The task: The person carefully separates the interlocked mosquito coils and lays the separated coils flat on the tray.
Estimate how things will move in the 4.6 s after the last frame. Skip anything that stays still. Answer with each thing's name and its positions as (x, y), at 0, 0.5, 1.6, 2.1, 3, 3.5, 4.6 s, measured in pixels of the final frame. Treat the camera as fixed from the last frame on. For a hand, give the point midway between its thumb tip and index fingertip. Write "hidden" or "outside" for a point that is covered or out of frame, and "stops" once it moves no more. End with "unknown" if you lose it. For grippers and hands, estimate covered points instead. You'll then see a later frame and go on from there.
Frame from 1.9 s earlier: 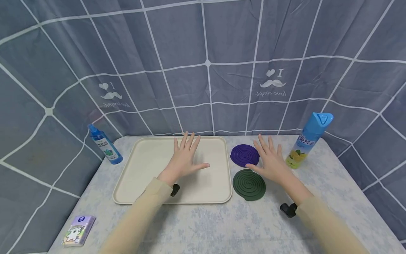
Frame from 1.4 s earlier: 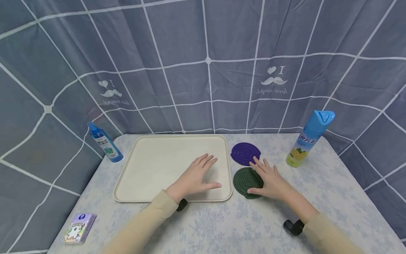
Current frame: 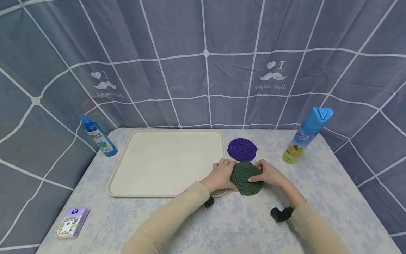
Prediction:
green spiral mosquito coil: (246, 178) (246, 175) (224, 172) (218, 166) (217, 168) (216, 169) (215, 173)
green spiral mosquito coil: (246, 178) (246, 175) (224, 172) (218, 166) (218, 168) (218, 168) (218, 172)
left hand: (236, 177) (236, 173) (224, 165) (217, 161) (218, 164) (218, 164) (216, 170)
right hand: (250, 175) (247, 171) (234, 159) (232, 166) (229, 164) (228, 164) (225, 167)

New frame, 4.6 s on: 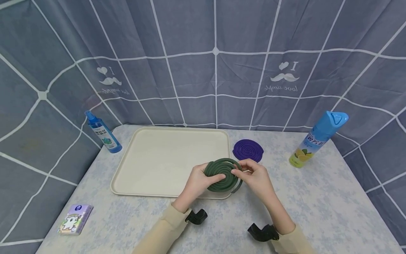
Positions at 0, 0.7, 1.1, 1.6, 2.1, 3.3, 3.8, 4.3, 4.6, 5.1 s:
green spiral mosquito coil: (221, 176) (221, 178) (221, 179) (217, 167) (217, 169) (215, 185) (214, 187) (216, 185) (216, 183) (217, 181)
green spiral mosquito coil: (224, 174) (224, 177) (224, 179) (220, 165) (220, 167) (219, 184) (217, 186) (218, 184) (218, 182) (219, 177)
left hand: (222, 172) (222, 174) (223, 175) (216, 163) (215, 165) (212, 170) (214, 172) (214, 171) (213, 170) (209, 166)
right hand: (232, 170) (230, 170) (229, 171) (226, 171) (225, 170) (220, 186) (219, 186) (222, 185) (221, 182) (223, 176)

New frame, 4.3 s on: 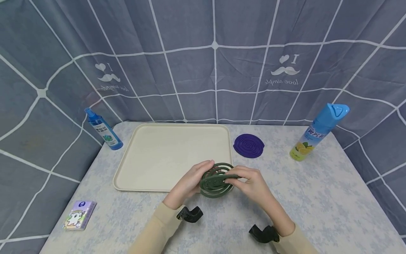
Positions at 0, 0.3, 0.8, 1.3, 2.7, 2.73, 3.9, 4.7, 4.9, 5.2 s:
green spiral mosquito coil: (217, 180) (217, 179) (218, 176) (218, 174) (221, 175) (221, 176) (219, 177) (223, 195) (222, 194) (222, 191)
green spiral mosquito coil: (219, 179) (219, 177) (220, 172) (219, 174) (218, 179) (218, 179) (219, 183) (221, 203) stops
left hand: (215, 166) (214, 166) (210, 161) (210, 163) (212, 167) (211, 167) (213, 169) (222, 181) (223, 182) (220, 180)
right hand: (223, 180) (222, 177) (224, 171) (228, 175) (229, 176) (229, 176) (230, 181) (235, 194) stops

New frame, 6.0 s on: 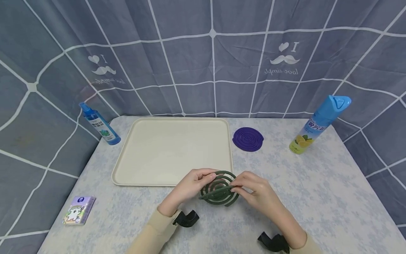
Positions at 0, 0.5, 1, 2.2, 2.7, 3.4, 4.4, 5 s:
green spiral mosquito coil: (219, 188) (220, 183) (218, 189) (214, 179) (216, 172) (217, 176) (215, 170) (217, 166)
green spiral mosquito coil: (218, 191) (221, 190) (218, 198) (214, 184) (216, 177) (219, 184) (222, 183) (233, 187)
left hand: (217, 175) (213, 172) (221, 176) (210, 162) (205, 158) (206, 166) (203, 162) (203, 163)
right hand: (230, 190) (232, 185) (229, 191) (230, 184) (231, 180) (235, 182) (236, 178) (247, 178)

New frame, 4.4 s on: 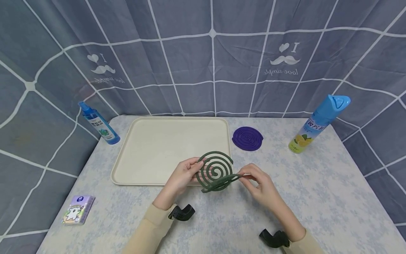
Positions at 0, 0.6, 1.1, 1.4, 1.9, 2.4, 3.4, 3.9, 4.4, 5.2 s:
green spiral mosquito coil: (215, 170) (217, 166) (219, 180) (217, 187) (217, 184) (215, 182) (215, 181) (214, 173) (213, 172) (214, 166)
green spiral mosquito coil: (221, 183) (233, 186) (242, 190) (244, 190) (245, 186) (247, 184) (243, 183) (244, 175) (243, 173) (251, 165)
left hand: (203, 162) (203, 163) (215, 173) (217, 176) (212, 172) (209, 168) (207, 164) (201, 160) stops
right hand: (236, 178) (246, 177) (247, 174) (243, 171) (246, 168) (250, 165) (244, 166) (251, 160) (252, 158) (266, 153)

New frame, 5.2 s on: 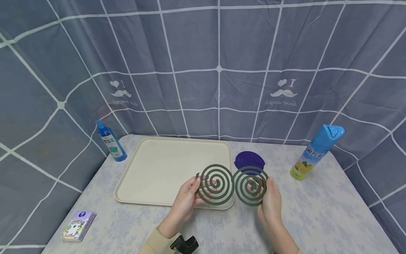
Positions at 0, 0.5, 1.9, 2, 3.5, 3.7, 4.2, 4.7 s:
green spiral mosquito coil: (216, 184) (201, 184) (185, 185) (185, 185) (177, 185) stops
green spiral mosquito coil: (251, 186) (243, 187) (221, 186) (219, 186) (208, 188) stops
left hand: (203, 179) (188, 177) (183, 188) (183, 188) (188, 173) (209, 165) (237, 164) (239, 165)
right hand: (267, 175) (254, 176) (228, 177) (227, 177) (225, 176) (237, 167) (256, 159) (255, 161)

